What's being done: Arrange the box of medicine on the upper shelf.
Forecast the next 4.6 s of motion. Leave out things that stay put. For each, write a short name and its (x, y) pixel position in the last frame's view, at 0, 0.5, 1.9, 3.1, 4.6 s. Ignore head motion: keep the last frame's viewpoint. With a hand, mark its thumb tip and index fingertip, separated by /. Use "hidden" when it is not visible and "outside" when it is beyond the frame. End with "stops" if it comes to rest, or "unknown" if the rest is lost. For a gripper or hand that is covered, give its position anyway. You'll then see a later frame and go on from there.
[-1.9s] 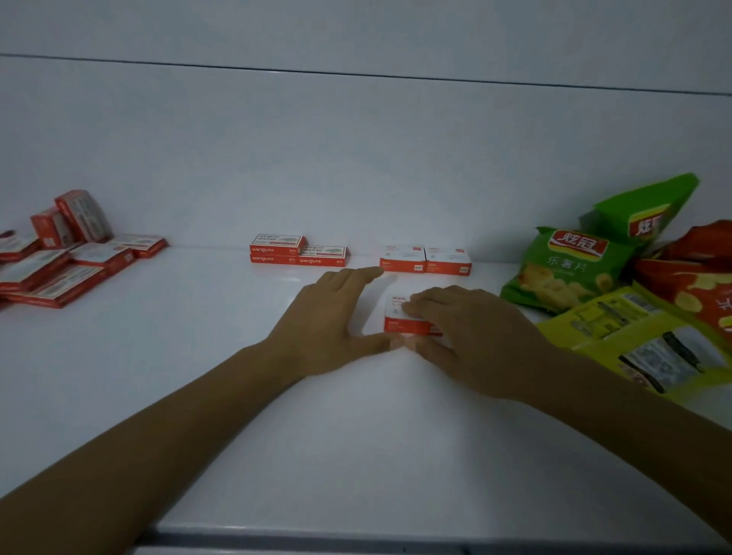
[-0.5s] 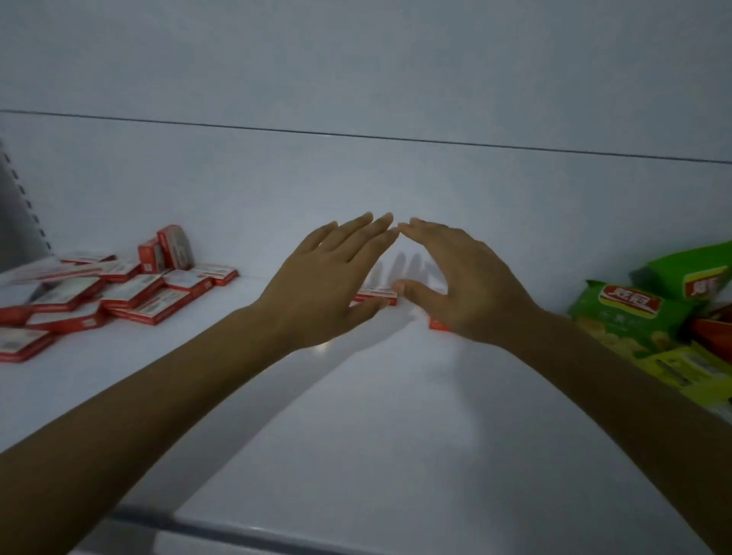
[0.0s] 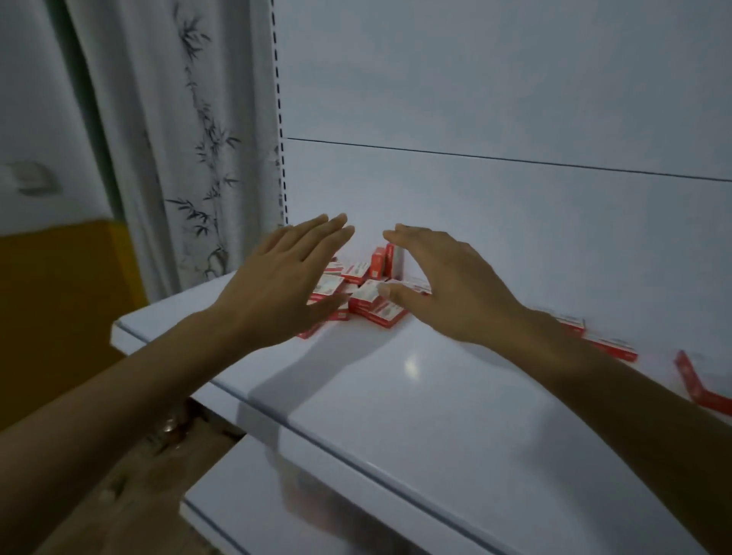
red and white printed Wenguan box: (327, 286) (327, 286) (386, 271) (612, 349) (590, 350)
left hand: (348, 297)/(349, 225) (280, 317)/(287, 264) (356, 279)/(364, 265) (593, 341)/(600, 337) (562, 352)/(548, 305)
right hand: (381, 283)/(383, 226) (301, 297)/(306, 259) (396, 269)/(383, 267) (611, 369)/(618, 329) (568, 325)/(567, 305)

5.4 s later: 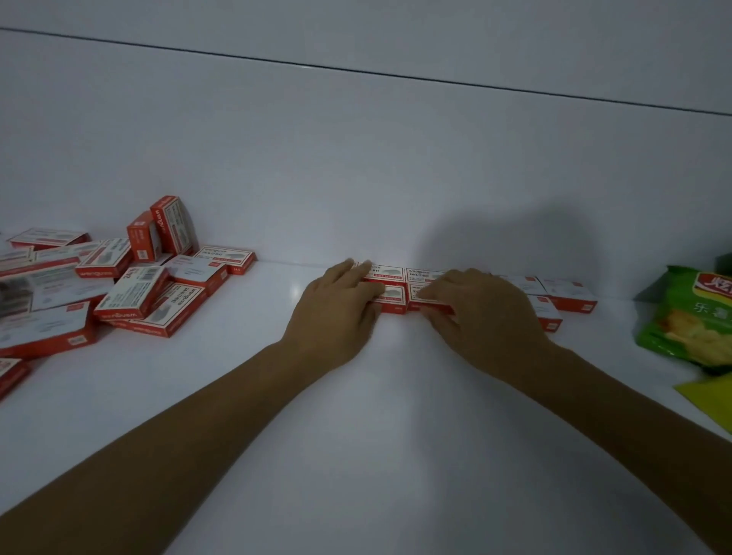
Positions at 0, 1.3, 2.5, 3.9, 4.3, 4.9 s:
white medicine box with red sides: (48, 328) (48, 328) (47, 324) (80, 286) (296, 324) (598, 365)
left hand: (377, 304)/(380, 286) (395, 312)/(399, 291) outside outside (249, 357)/(245, 280) (576, 394)/(575, 322)
right hand: (425, 307)/(423, 294) (438, 326)/(432, 295) outside (14, 335)/(30, 249) (272, 372)/(272, 292) (609, 409)/(607, 342)

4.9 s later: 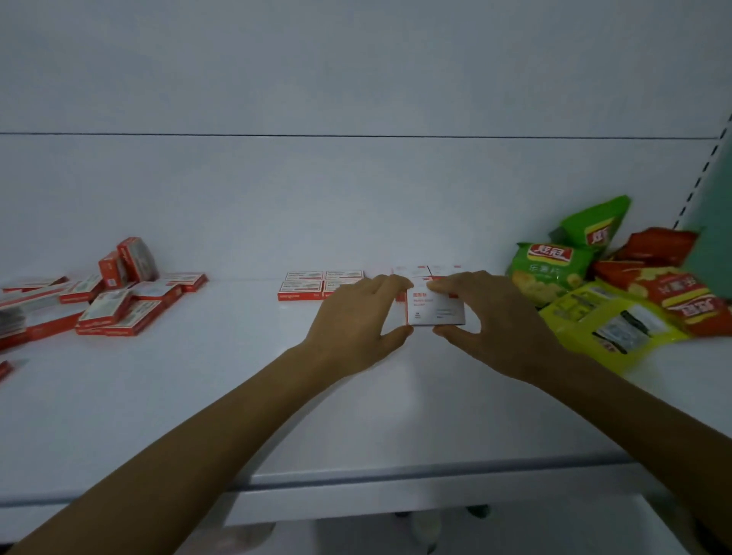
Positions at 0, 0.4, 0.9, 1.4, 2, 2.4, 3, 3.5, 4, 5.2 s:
white medicine box with red sides: (436, 304) (443, 290) (446, 310) (458, 296) (450, 284) stops
red and white printed Wenguan box: outside outside outside outside outside outside outside outside outside (31, 308)
left hand: (416, 322)/(411, 276) (431, 310)/(421, 278) (433, 323)/(421, 298) (433, 323)/(424, 288) (430, 321)/(427, 291) (432, 308)/(417, 260) (316, 272)/(307, 223) outside outside outside/(2, 275)
right hand: (438, 328)/(433, 286) (440, 308)/(440, 268) (433, 326)/(431, 298) (440, 314)/(447, 290) (433, 302)/(440, 275) (440, 275)/(443, 250) (323, 263)/(332, 226) (55, 323)/(55, 283) outside (18, 305)/(27, 308)

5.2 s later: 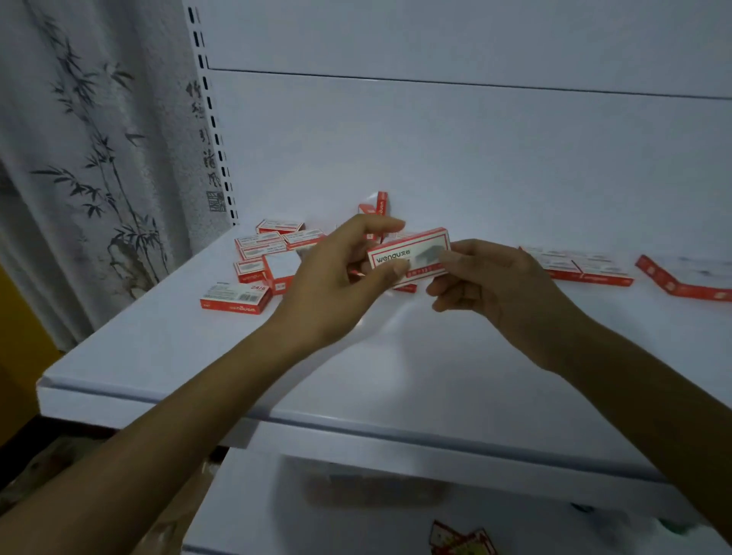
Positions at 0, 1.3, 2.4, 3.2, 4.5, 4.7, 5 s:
red and white printed Wenguan box: (409, 257) (631, 314) (562, 281) stops
red and white printed Wenguan box: (385, 259) (385, 259) (385, 259) (385, 259) (392, 265) (410, 258) (413, 247)
left hand: (407, 259)/(402, 221) (649, 331)/(628, 299) (577, 300)/(554, 268) (576, 303)/(557, 264) (398, 279)/(398, 214) (407, 273)/(398, 210) (398, 276)/(392, 218)
right hand: (447, 255)/(422, 258) (658, 332)/(649, 304) (583, 306)/(569, 278) (583, 308)/(571, 274) (388, 269)/(384, 247) (422, 244)/(406, 242) (431, 236)/(407, 238)

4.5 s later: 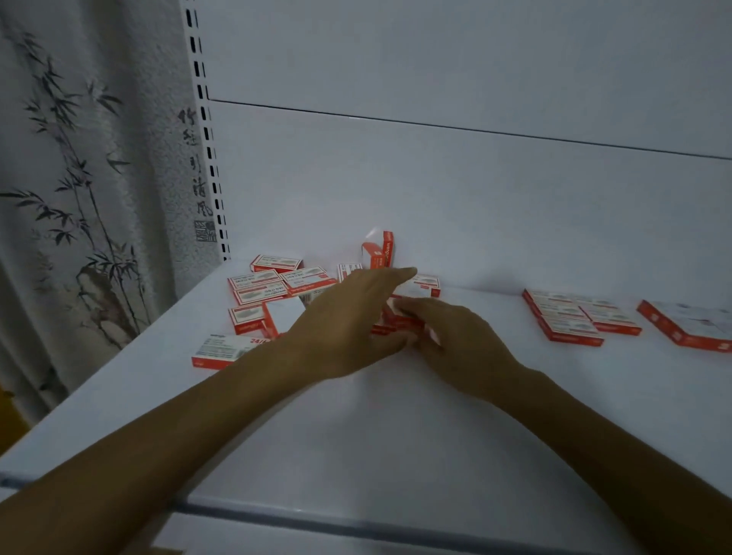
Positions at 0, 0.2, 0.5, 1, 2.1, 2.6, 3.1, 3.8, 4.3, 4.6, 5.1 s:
red and white printed Wenguan box: (401, 314) (421, 307) (425, 296) (413, 292) (707, 362) (681, 344) (642, 352) (625, 338) stops
left hand: (414, 335)/(413, 264) (423, 328)/(412, 259) (413, 331)/(406, 268) (402, 314)/(386, 273) (664, 386)/(667, 336) (640, 368)/(599, 333) (628, 361)/(599, 332) (627, 361)/(603, 326) (625, 363)/(601, 325) (642, 365)/(606, 318) (548, 330)/(542, 279)
right hand: (401, 322)/(393, 296) (436, 296)/(419, 292) (447, 288)/(420, 287) (432, 293)/(409, 298) (722, 354)/(691, 348) (691, 356)/(675, 329) (662, 360)/(656, 331) (655, 352)/(638, 322) (651, 360)/(638, 325) (654, 349)/(646, 312) (590, 319)/(585, 276)

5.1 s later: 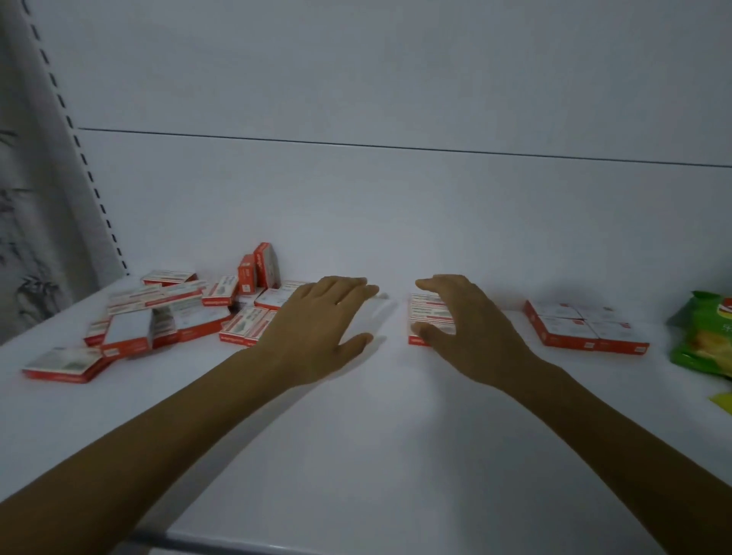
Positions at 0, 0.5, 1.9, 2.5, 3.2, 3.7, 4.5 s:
red and white printed Wenguan box: (258, 326) (258, 326) (269, 320) (416, 337) (451, 346) (440, 368) (434, 360)
left hand: (372, 333)/(375, 283) (233, 346)/(244, 304) (247, 300)/(271, 312) (393, 313)/(423, 319) (454, 365)/(441, 332) (436, 377)/(420, 329) (423, 363)/(415, 353)
right hand: (411, 321)/(416, 278) (258, 335)/(266, 292) (219, 343)/(245, 284) (418, 358)/(431, 296) (471, 373)/(468, 329) (461, 386)/(458, 352) (460, 393)/(453, 359)

